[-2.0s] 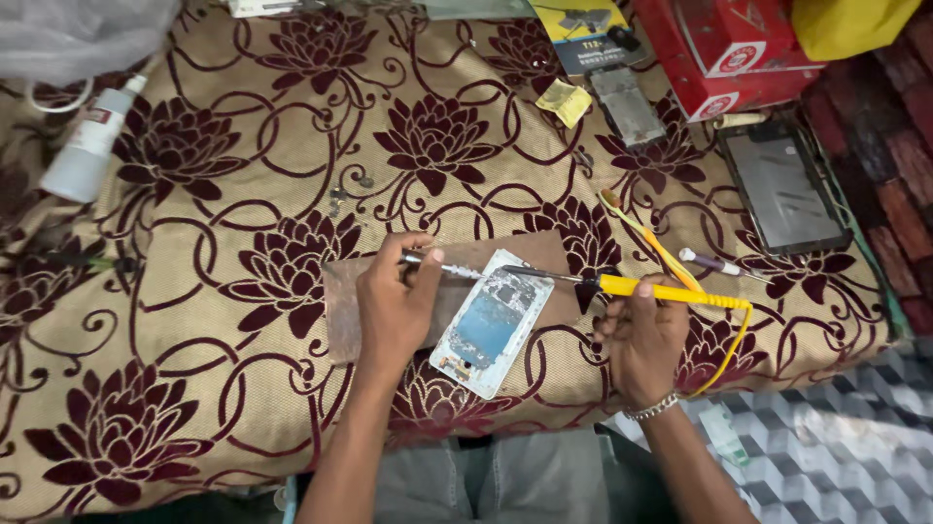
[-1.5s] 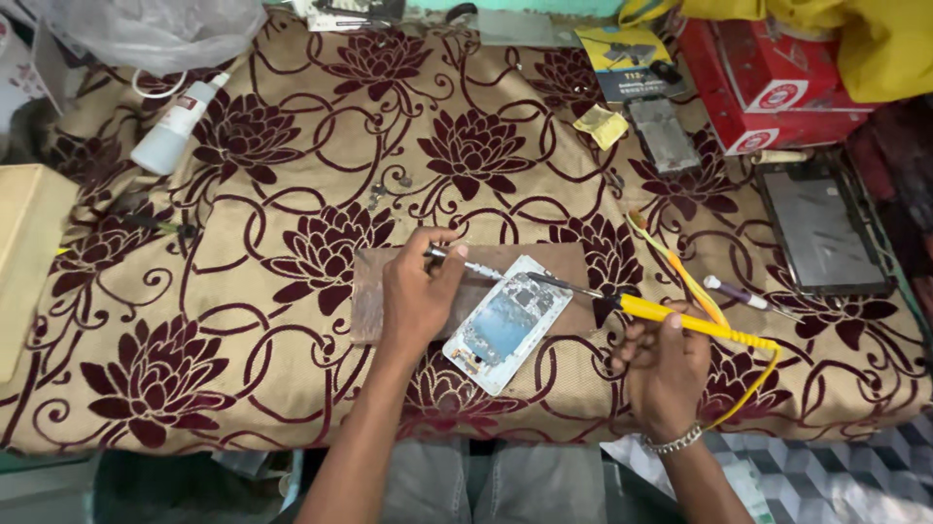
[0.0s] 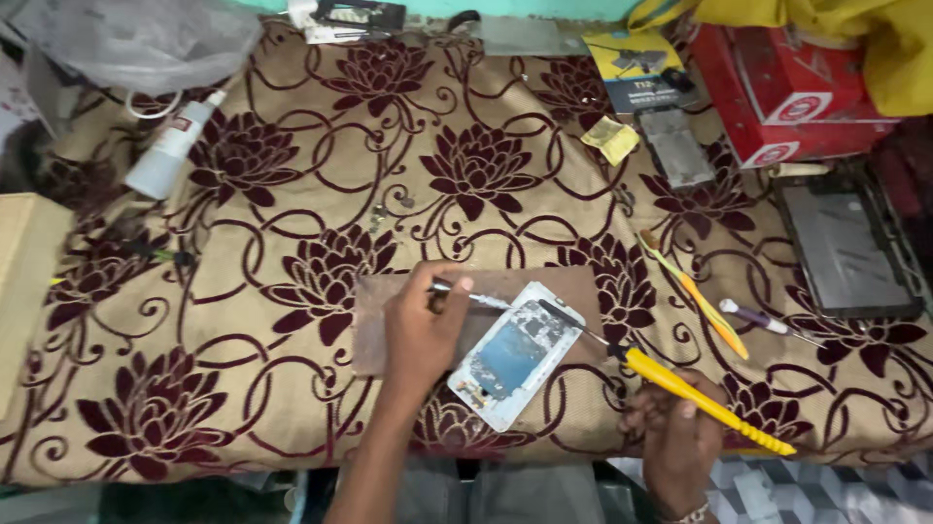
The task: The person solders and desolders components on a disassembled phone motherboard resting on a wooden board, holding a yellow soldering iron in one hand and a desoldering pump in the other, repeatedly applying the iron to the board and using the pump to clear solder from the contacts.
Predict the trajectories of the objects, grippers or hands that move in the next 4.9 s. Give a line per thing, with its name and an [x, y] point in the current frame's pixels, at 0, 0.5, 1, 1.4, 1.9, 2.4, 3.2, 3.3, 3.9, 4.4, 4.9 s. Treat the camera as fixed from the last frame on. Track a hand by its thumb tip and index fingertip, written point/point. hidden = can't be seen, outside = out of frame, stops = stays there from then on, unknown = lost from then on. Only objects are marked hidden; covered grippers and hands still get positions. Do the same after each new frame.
yellow soldering iron: [656, 373] [639, 373] [659, 367] [673, 363] [685, 363] [681, 368] [686, 361] [690, 356] [689, 333] stops
slim silver tool with black cap: [471, 295] [467, 300] [475, 302] [475, 297] [481, 298] [486, 307] [489, 303] stops
left hand: [467, 282]/[455, 271] [463, 287]/[451, 276] [470, 289]/[464, 277] [473, 286]/[469, 273] [477, 288]/[471, 269] [485, 300]/[476, 271] [486, 296]/[478, 268] stops
right hand: [689, 398]/[678, 374] [673, 394]/[665, 374] [708, 391]/[688, 368] [723, 384]/[698, 366] [752, 382]/[712, 368] [731, 388]/[702, 372] [721, 363]/[716, 354] [721, 356]/[714, 347] [702, 320]/[701, 316] [712, 322]/[707, 318] [707, 327]/[707, 319]

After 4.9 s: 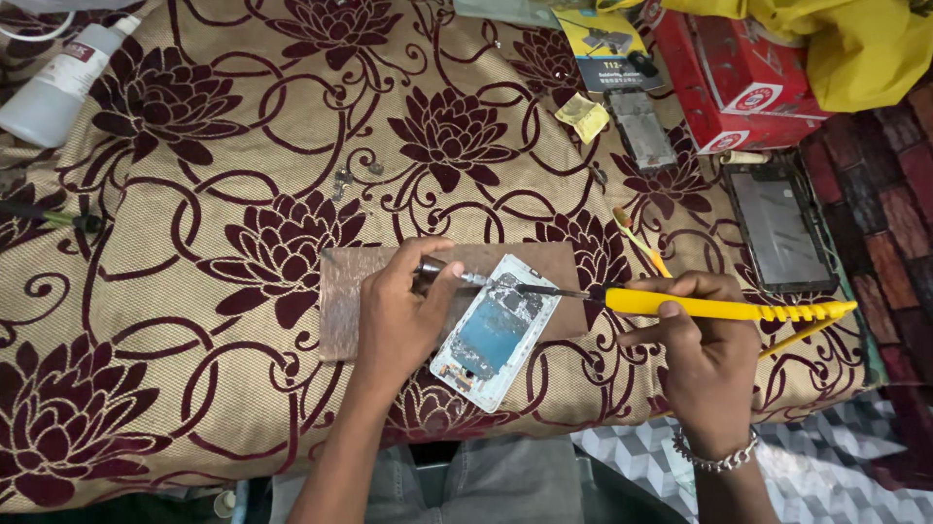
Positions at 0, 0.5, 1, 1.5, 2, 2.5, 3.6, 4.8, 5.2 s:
yellow soldering iron: [659, 304] [667, 301] [712, 286] [712, 282] [667, 286] [658, 290] [656, 298] stops
right hand: [673, 299]/[672, 292] [679, 299]/[681, 288] [743, 296]/[742, 291] [786, 289]/[741, 273] [719, 278]/[682, 276] [703, 280]/[676, 279] [704, 286]/[679, 283] [688, 288]/[675, 286] [689, 288]/[677, 283]

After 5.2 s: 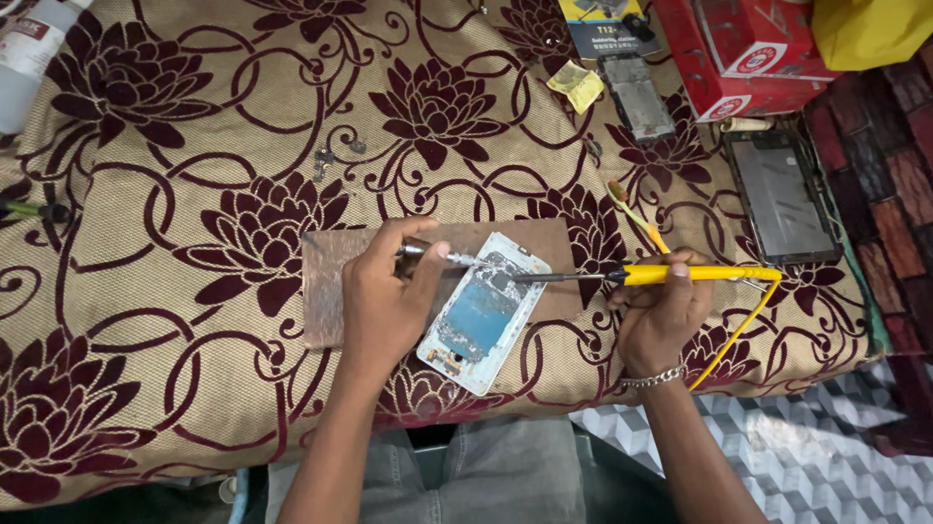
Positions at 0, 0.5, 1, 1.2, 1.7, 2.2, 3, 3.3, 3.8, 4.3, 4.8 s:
right hand: [686, 262]/[673, 257] [685, 261]/[673, 258] [687, 260]/[673, 258] [681, 258]/[674, 258] [682, 260]/[673, 259] [679, 260]/[668, 257] [680, 257]/[667, 256] [694, 257]/[670, 258] [707, 254]/[677, 257] [695, 253]/[668, 260] [691, 251]/[669, 258]

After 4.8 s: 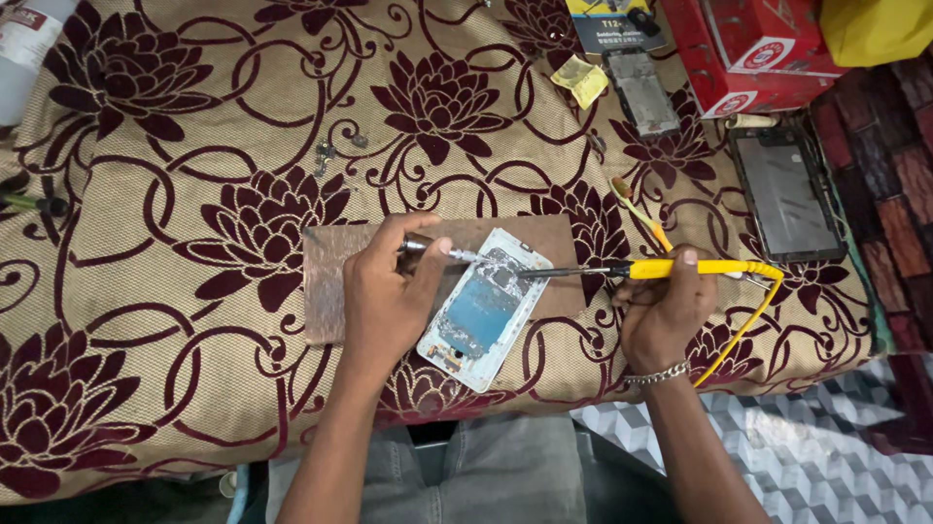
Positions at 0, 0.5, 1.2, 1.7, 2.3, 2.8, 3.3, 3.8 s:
right hand: [693, 250]/[670, 256] [690, 251]/[665, 257] [705, 252]/[676, 252] [710, 254]/[680, 253] stops

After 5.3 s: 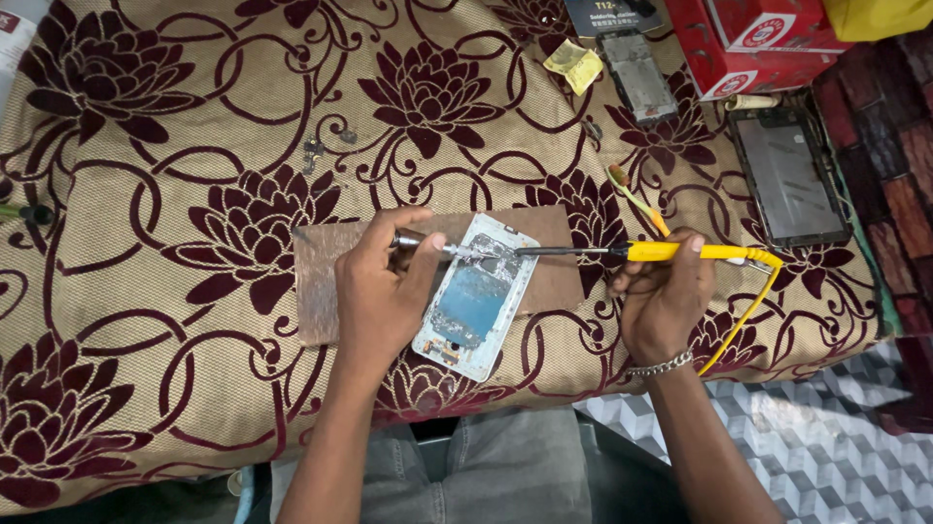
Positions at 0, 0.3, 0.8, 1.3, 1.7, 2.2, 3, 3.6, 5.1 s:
yellow soldering iron: [647, 252] [647, 253] [642, 254] [642, 253] [638, 257] [635, 258] [634, 259] [629, 262] [625, 262]
slim silver tool with black cap: [439, 247] [439, 249] [440, 249] [439, 250] [414, 247] [409, 254] [413, 243] [415, 246] [433, 254]
left hand: [439, 237]/[427, 215] [439, 238]/[426, 216] [442, 241]/[430, 216] [438, 242]/[427, 219] [416, 244]/[377, 192] [407, 260]/[363, 191] [412, 240]/[411, 221] [426, 246]/[405, 212] [432, 253]/[418, 246]
right hand: [706, 237]/[671, 241] [703, 238]/[670, 241] [698, 240]/[666, 244] [702, 240]/[667, 241] [699, 245]/[664, 244] [692, 247]/[659, 248] [690, 250]/[657, 250] [685, 253]/[654, 251] [679, 252]/[648, 248]

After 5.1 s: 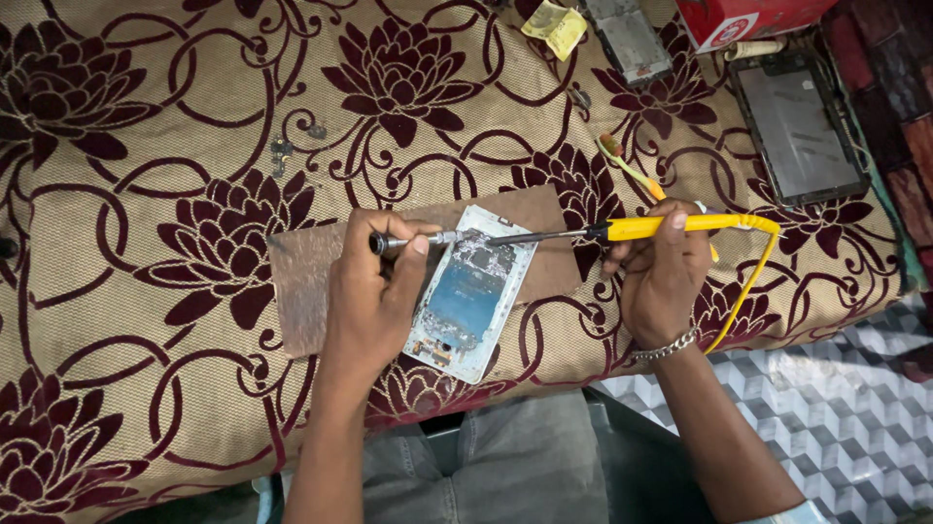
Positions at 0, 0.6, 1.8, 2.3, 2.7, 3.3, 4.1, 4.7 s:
yellow soldering iron: [630, 229] [626, 230] [619, 234] [619, 233] [618, 235] [615, 239] stops
slim silver tool with black cap: [421, 240] [420, 239] [392, 255] [347, 275] [286, 257] [259, 293] [340, 306] [341, 306]
left hand: [420, 239]/[405, 233] [426, 238]/[408, 227] [379, 254]/[379, 246] [311, 246]/[346, 258] [271, 255]/[321, 264] [202, 281]/[281, 323] [293, 310]/[322, 339] [347, 300]/[341, 344]
right hand: [687, 213]/[654, 212] [677, 216]/[651, 216] [669, 223]/[644, 221] [670, 223]/[645, 222] [667, 222]/[641, 223] [662, 227]/[640, 228] [655, 229]/[633, 231] [653, 228]/[635, 227]

